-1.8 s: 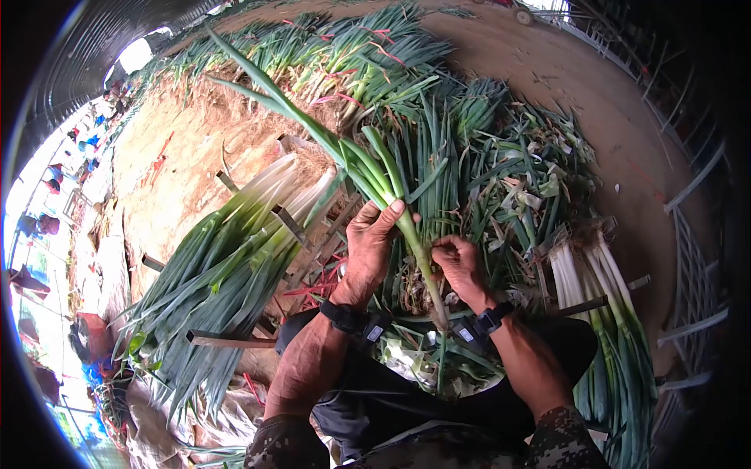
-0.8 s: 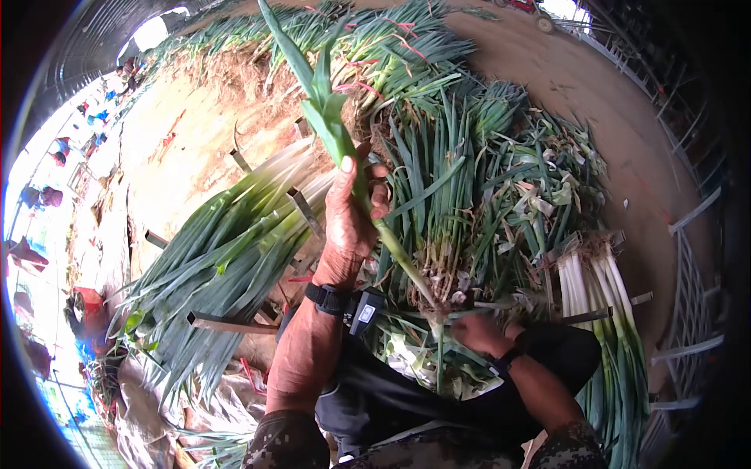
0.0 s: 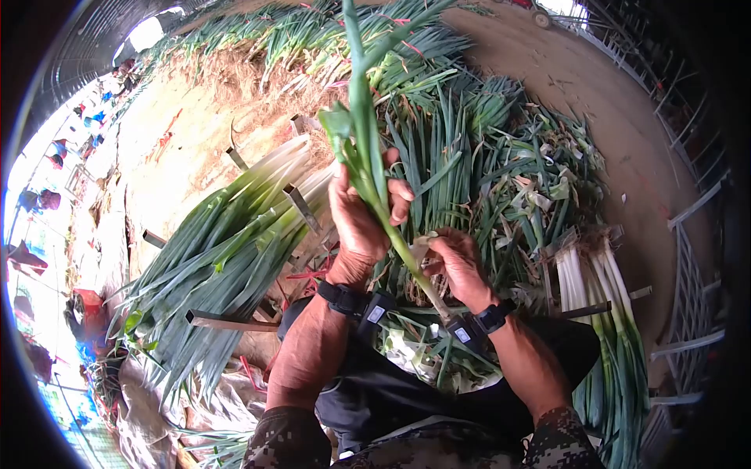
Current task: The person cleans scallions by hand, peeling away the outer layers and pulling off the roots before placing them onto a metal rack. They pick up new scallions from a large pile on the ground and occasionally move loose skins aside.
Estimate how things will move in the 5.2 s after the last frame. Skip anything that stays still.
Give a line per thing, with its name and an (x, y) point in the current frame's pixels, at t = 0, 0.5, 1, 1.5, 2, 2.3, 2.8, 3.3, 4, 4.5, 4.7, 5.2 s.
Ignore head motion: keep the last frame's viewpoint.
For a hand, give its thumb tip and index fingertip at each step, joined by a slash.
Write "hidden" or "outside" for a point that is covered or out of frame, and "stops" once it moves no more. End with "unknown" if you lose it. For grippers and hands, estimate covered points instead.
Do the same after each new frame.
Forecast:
long scallion with green leaves: (375, 202) (332, 204) (353, 199) (361, 204) (363, 209) (348, 210) (311, 206) (295, 204) (319, 202) (325, 203) (330, 202) (343, 203)
left hand: (334, 165)/(396, 154) (270, 162)/(329, 140) (300, 167)/(358, 176) (317, 171)/(375, 189) (325, 174)/(374, 183) (307, 173)/(352, 174) (259, 169)/(303, 168) (243, 178)/(284, 172) (275, 164)/(311, 153) (281, 163)/(316, 154) (286, 164)/(324, 156) (303, 163)/(341, 158)
right hand: (432, 237)/(426, 236) (468, 308)/(471, 307) (399, 246)/(397, 238) (398, 239)/(393, 237) (407, 245)/(400, 249) (436, 245)/(426, 248) (468, 339)/(473, 333) (423, 300)/(428, 278) (410, 296)/(411, 286) (415, 296)/(415, 287) (405, 285)/(409, 269) (398, 271)/(404, 263)

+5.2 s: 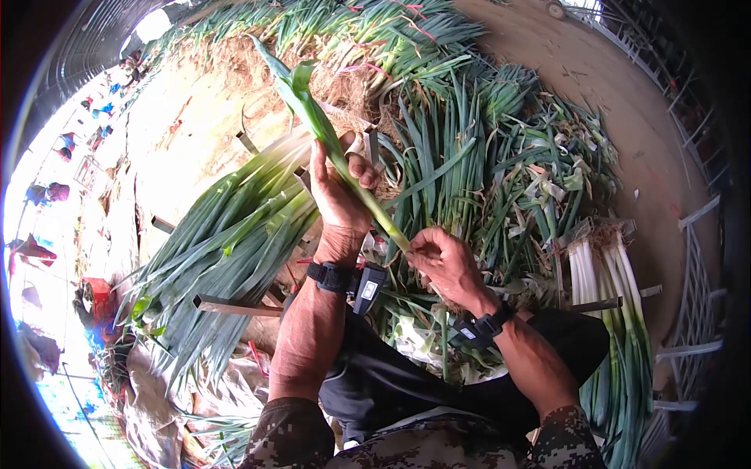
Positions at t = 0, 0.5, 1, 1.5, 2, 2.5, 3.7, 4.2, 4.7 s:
long scallion with green leaves: (354, 185) (371, 183) (371, 183) (371, 183) (357, 186) (327, 182) (327, 190) (305, 187) (280, 192)
left hand: (314, 144)/(353, 138) (345, 144)/(358, 140) (345, 149)/(360, 140) (344, 150)/(364, 144) (318, 148)/(344, 136) (281, 147)/(311, 130) (279, 154)/(313, 134) (253, 166)/(281, 147) (225, 171)/(256, 142)
right hand: (410, 256)/(416, 248) (409, 249)/(414, 239) (415, 246)/(417, 239) (411, 248)/(412, 239) (440, 242)/(431, 241) (463, 324)/(466, 321) (470, 285)/(473, 289) (449, 290)/(441, 282) (507, 287)/(505, 286)

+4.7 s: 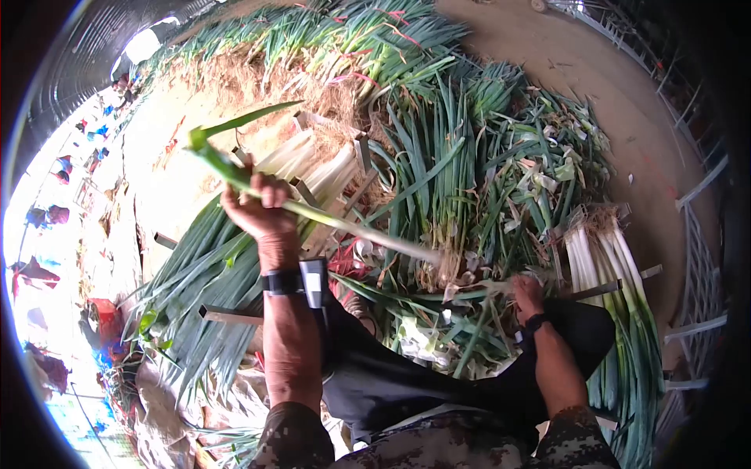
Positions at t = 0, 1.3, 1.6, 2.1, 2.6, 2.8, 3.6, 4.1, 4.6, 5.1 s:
long scallion with green leaves: (276, 200) (344, 198) (337, 199) (352, 197) (305, 202) (267, 219) (234, 451) hidden hidden hidden
left hand: (223, 184)/(250, 155) (293, 161)/(347, 138) (280, 164)/(343, 135) (296, 164)/(354, 141) (238, 185)/(277, 158) (207, 196)/(229, 182) (203, 455)/(215, 454) (222, 304)/(233, 296) (461, 251)/(459, 252) (465, 265)/(451, 259)
right hand: (505, 280)/(503, 279) (421, 240)/(419, 239) (441, 237)/(437, 234) (430, 244)/(434, 247) (548, 210)/(545, 213) (562, 203)/(561, 202) (464, 251)/(461, 247) (486, 245)/(485, 247) (568, 204)/(554, 203) (572, 210)/(562, 209)

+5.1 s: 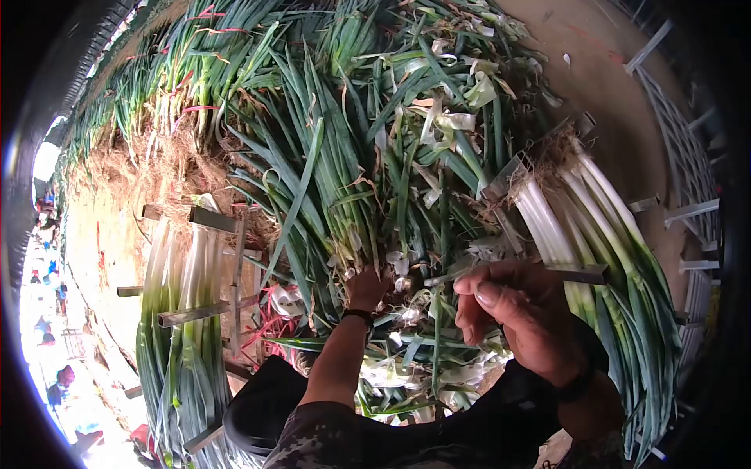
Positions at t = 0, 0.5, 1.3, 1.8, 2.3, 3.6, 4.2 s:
thin curved scallion: hidden (317, 223) (313, 341) (327, 318) (381, 302) (449, 228) (525, 216)
left hand: (389, 279)/(373, 275) (313, 256)/(328, 250) (324, 406)/(327, 385) (324, 357)/(329, 350) (343, 361)/(338, 360) (367, 391)/(381, 387) (374, 379)/(369, 365)
right hand: (483, 289)/(460, 285) (487, 300)/(451, 290) (329, 348)/(321, 318) (331, 342)/(316, 326) (399, 300)/(372, 269) (489, 186)/(464, 173) (563, 171)/(539, 148)

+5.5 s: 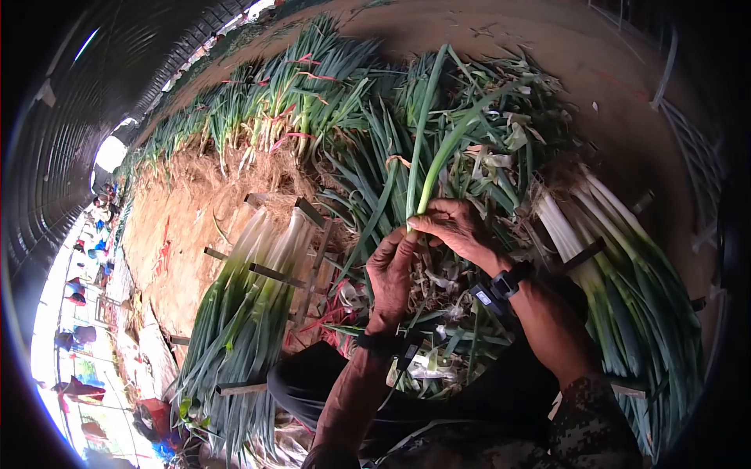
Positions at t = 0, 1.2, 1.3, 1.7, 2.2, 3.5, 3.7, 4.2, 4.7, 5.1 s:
thin curved scallion: (419, 215) (468, 175) (463, 177) (421, 202) (413, 208) (415, 218) (411, 215) (370, 210) (281, 192) hidden
left hand: (412, 237)/(417, 231) (433, 302)/(430, 287) (452, 312)/(451, 299) (440, 308)/(445, 299) (430, 305)/(453, 300) (457, 320)/(458, 299) (448, 315)/(451, 298) (401, 300)/(403, 278) (294, 257)/(301, 266) (318, 318)/(315, 316)
right hand: (415, 224)/(415, 219) (463, 164)/(459, 161) (458, 166)/(455, 164) (416, 196)/(410, 195) (412, 213)/(412, 216) (413, 231)/(406, 228) (407, 228)/(403, 224) (383, 233)/(376, 222) (377, 256)/(375, 249) (377, 271)/(378, 263)

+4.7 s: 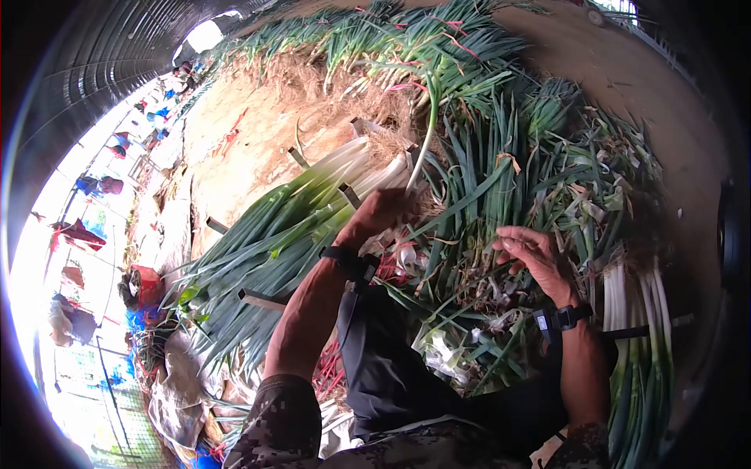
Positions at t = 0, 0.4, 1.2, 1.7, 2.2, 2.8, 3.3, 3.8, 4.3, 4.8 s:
thick scallion with broad leaves: hidden hidden hidden hidden hidden (496, 227) (515, 203) (540, 165) (464, 167) (436, 164)
left hand: (411, 199)/(411, 212) (379, 268)/(374, 264) (343, 271)/(348, 268) (444, 151)/(469, 160) (411, 166)/(429, 172) (419, 167)/(435, 173) (441, 170)/(454, 176) (453, 175)/(466, 181) (451, 162)/(464, 170) (434, 162)/(442, 162)
right hand: (510, 240)/(501, 232) (496, 254)/(492, 246) (508, 245)/(502, 239) (530, 262)/(528, 261) (488, 287)/(486, 291) (483, 263)/(487, 264) (506, 234)/(506, 239) (546, 200)/(539, 198) (475, 325)/(478, 301) (487, 312)/(486, 306)

